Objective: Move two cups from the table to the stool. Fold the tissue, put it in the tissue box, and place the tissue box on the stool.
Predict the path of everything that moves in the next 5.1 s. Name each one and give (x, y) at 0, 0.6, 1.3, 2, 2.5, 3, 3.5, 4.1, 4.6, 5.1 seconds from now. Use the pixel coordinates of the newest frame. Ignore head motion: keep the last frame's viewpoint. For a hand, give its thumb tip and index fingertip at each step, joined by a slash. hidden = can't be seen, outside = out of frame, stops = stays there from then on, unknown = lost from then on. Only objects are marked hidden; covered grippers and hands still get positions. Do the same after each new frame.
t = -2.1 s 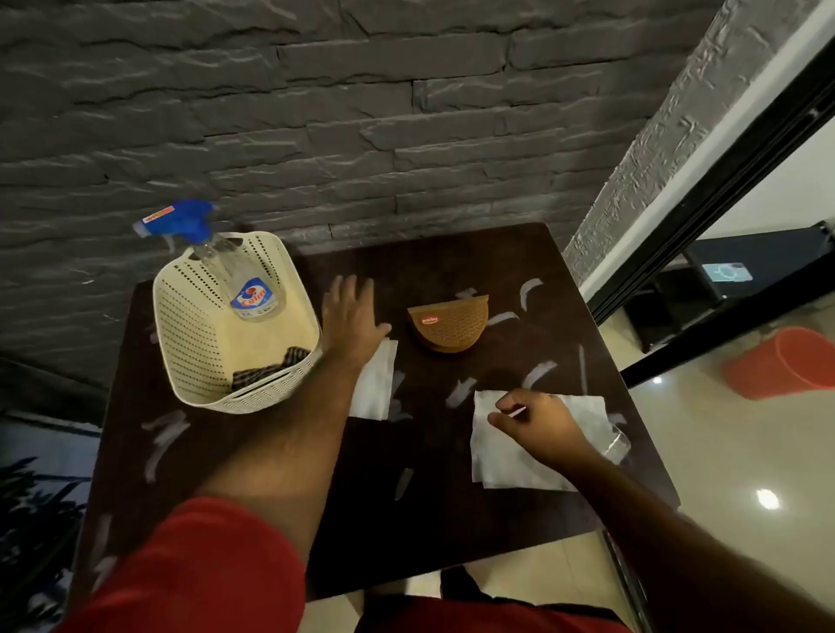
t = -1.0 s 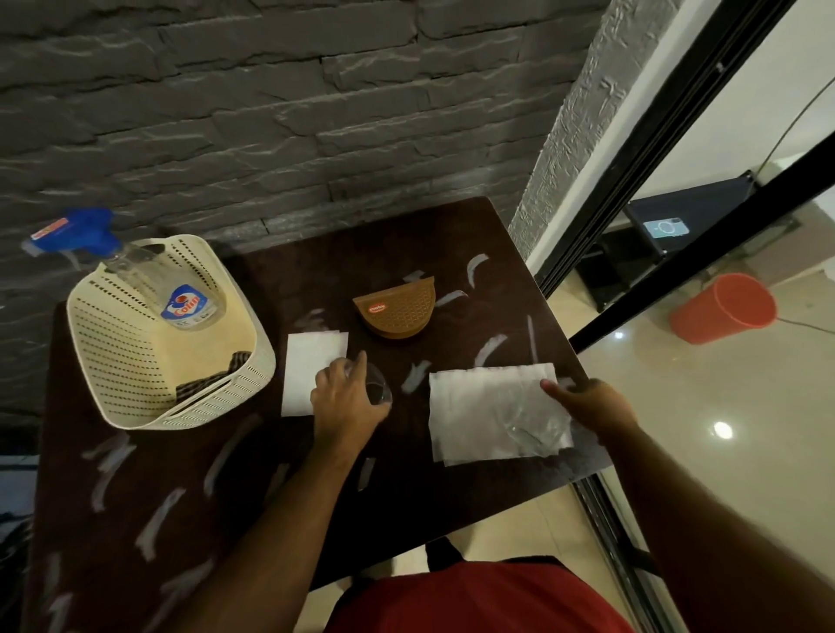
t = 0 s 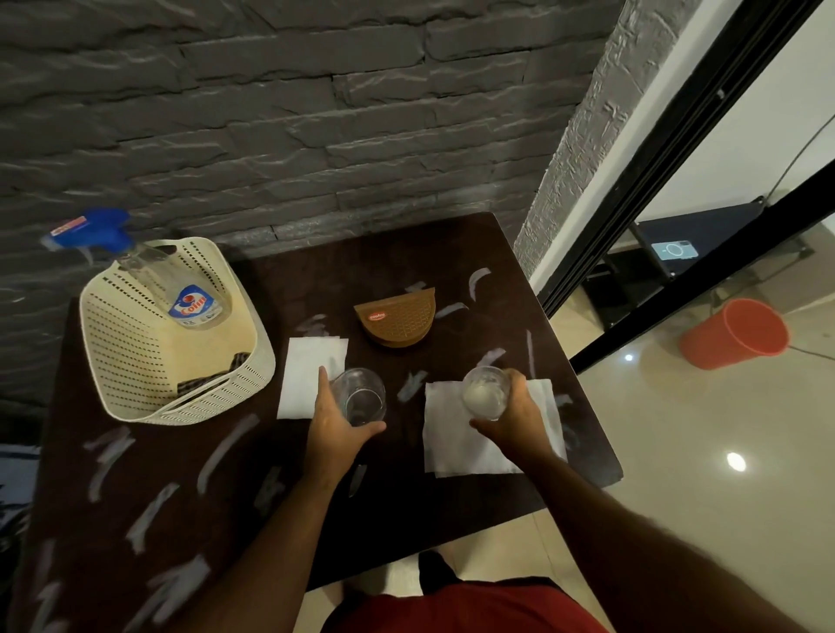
clear drinking cup: (359, 395) (355, 392) (124, 601) outside outside outside outside outside hidden hidden
clear drinking cup: (485, 393) (477, 383) (199, 555) outside outside outside outside outside hidden hidden
left hand: (386, 427)/(321, 369) (383, 416)/(335, 378) (187, 597)/(84, 606) outside outside outside outside outside (175, 583)/(140, 551) (311, 433)/(299, 410)
right hand: (469, 424)/(495, 377) (465, 409)/(486, 360) (243, 536)/(249, 442) outside outside outside outside outside (310, 469)/(317, 428) (415, 418)/(420, 388)

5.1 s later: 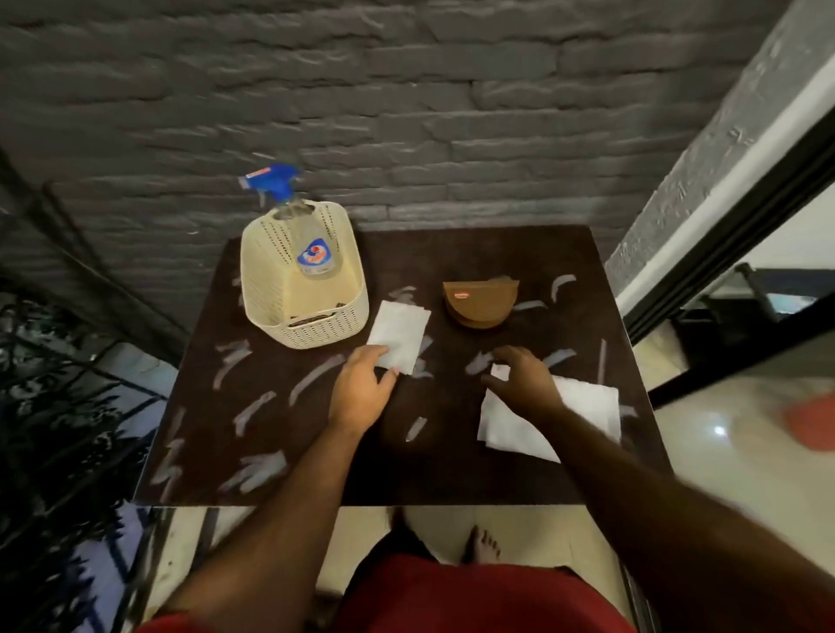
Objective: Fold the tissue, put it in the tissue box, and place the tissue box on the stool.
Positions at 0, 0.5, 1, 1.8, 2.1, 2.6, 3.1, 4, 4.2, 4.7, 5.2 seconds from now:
small folded white tissue: (399, 335) (399, 335) (399, 335) (400, 340) (403, 331) (489, 362) (482, 392) (489, 395) (490, 393) (484, 389) (517, 388)
large white tissue: (549, 415) (549, 415) (552, 412) (488, 388) (485, 386) (480, 394) (480, 394) (491, 393) (492, 391) (491, 391) (520, 390)
left hand: (392, 369)/(386, 349) (408, 352)/(404, 341) (403, 339)/(397, 333) (380, 345)/(370, 348) (388, 332)/(384, 337) (449, 356)/(437, 356) (446, 379)/(424, 379) (444, 379)/(434, 380) (450, 379)/(437, 377) (467, 373)/(457, 371) (533, 388)/(532, 379)
right hand: (481, 380)/(490, 359) (516, 398)/(532, 399) (492, 399)/(501, 404) (431, 376)/(438, 379) (428, 359)/(440, 369) (486, 354)/(491, 357) (508, 384)/(511, 383) (523, 390)/(539, 396) (528, 383)/(546, 376) (496, 393)/(494, 396) (529, 362)/(522, 383)

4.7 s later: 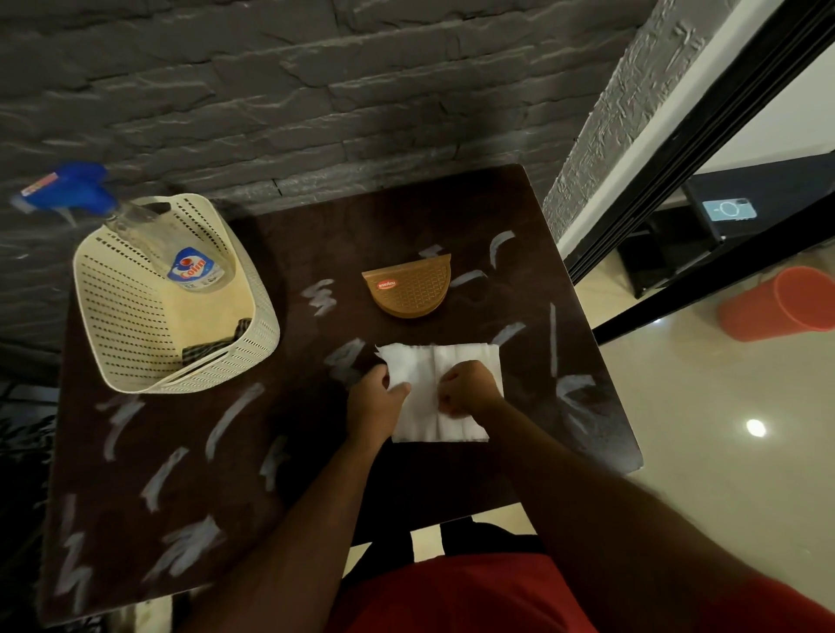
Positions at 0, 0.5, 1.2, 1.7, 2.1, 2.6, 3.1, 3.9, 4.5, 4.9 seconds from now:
small folded white tissue: (431, 390) (466, 383) (469, 390) (473, 395) (473, 395) (473, 395) (473, 395) (473, 395) (465, 374) (429, 359)
large white tissue: (438, 394) (469, 388) (469, 392) (473, 395) (473, 395) (473, 395) (473, 395) (473, 395) (465, 374) (429, 359)
left hand: (407, 382)/(396, 379) (482, 386)/(480, 373) (456, 390)/(459, 372) (418, 333)/(418, 315) (400, 321)/(392, 268) (383, 285)/(384, 261) (372, 283)/(374, 274) (476, 367)/(463, 338) (468, 352)/(460, 346) (412, 358)/(406, 296)
right hand: (445, 394)/(443, 395) (475, 354)/(470, 377) (470, 382)/(476, 386) (458, 339)/(459, 340) (434, 296)/(423, 263) (428, 287)/(418, 264) (436, 269)/(427, 275) (514, 373)/(514, 382) (466, 378)/(475, 369) (438, 348)/(432, 338)

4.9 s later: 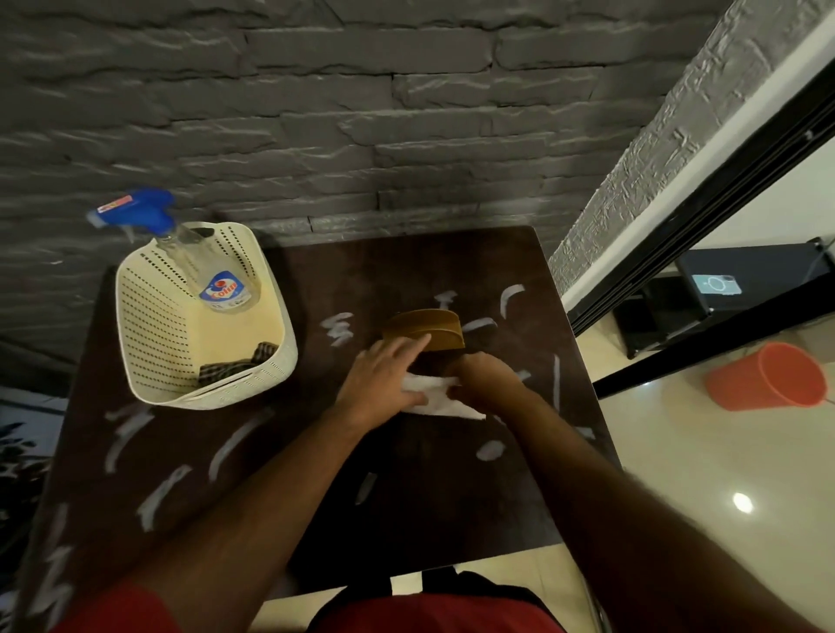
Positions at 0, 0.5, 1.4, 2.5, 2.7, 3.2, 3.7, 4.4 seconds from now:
small folded white tissue: (441, 398) (421, 304) (422, 323) stops
large white tissue: (441, 398) (421, 304) (422, 323) stops
left hand: (427, 395)/(426, 336) (400, 302)/(401, 301) (397, 315)/(395, 327) (395, 313)/(393, 318) (394, 314)/(390, 319) (404, 319)/(401, 308) (397, 319)/(398, 312) (402, 336)/(400, 305)
right hand: (450, 388)/(445, 378) (446, 297)/(438, 297) (440, 311)/(443, 319) (450, 315)/(447, 309) (446, 317)/(448, 317) (446, 322)/(445, 310) (446, 319)/(445, 318) (443, 332)/(438, 309)

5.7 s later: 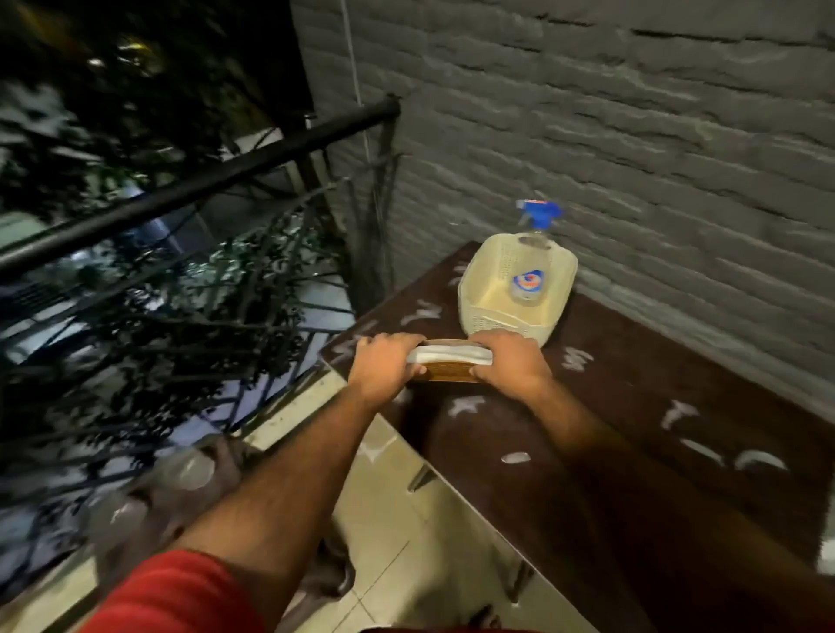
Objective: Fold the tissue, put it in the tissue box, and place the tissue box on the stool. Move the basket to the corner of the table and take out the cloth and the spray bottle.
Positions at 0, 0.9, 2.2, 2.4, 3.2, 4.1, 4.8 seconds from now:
small folded white tissue: (450, 354) (91, 531) (147, 539) (136, 541) (136, 541) hidden hidden
large white tissue: (450, 354) (91, 531) (147, 539) (136, 541) (136, 541) hidden hidden
brown semicircular tissue holder: (450, 363) (93, 538) (149, 545) (143, 547) (143, 547) hidden hidden
left hand: (429, 366)/(431, 337) (59, 564)/(52, 530) (126, 563)/(114, 539) (108, 554)/(99, 528) (304, 419)/(307, 391) (522, 324)/(526, 308) (485, 287)/(487, 258)
right hand: (476, 370)/(472, 342) (125, 526)/(115, 498) (161, 540)/(163, 505) (140, 526)/(145, 497) (353, 400)/(366, 385) (572, 354)/(577, 365) (540, 307)/(570, 291)

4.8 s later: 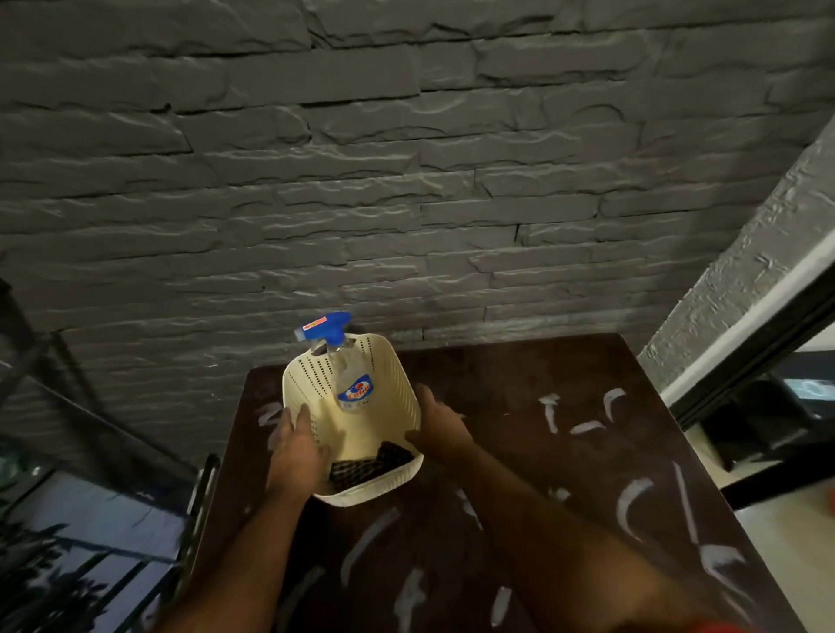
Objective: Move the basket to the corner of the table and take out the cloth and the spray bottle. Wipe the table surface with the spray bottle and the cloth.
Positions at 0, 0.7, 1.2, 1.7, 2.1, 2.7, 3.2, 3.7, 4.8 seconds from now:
cream plastic basket: (354, 420) (356, 421) (413, 413) (599, 439) (683, 486) (683, 492) stops
clear spray bottle with blue trigger: (347, 368) (350, 368) (413, 359) (610, 384) (702, 428) (704, 434) (727, 440) (711, 434) (716, 370)
dark checkered cloth: (369, 467) (368, 468) (419, 467) (626, 511) (735, 566) (745, 573) (752, 575) (737, 562) (621, 429)
left hand: (327, 446)/(302, 408) (298, 449)/(290, 409) (356, 419)/(357, 394) (540, 454)/(533, 408) (633, 504)/(619, 452) (646, 523)/(631, 469) (713, 505)/(707, 485) (698, 568)/(686, 539) (585, 412)/(593, 402)
right hand: (409, 435)/(419, 389) (426, 432)/(420, 406) (475, 438)/(471, 413) (693, 488)/(683, 457) (812, 533)/(792, 503) (818, 548)/(791, 501) (780, 451)/(791, 420) (711, 432)/(710, 393) (705, 305)/(724, 286)

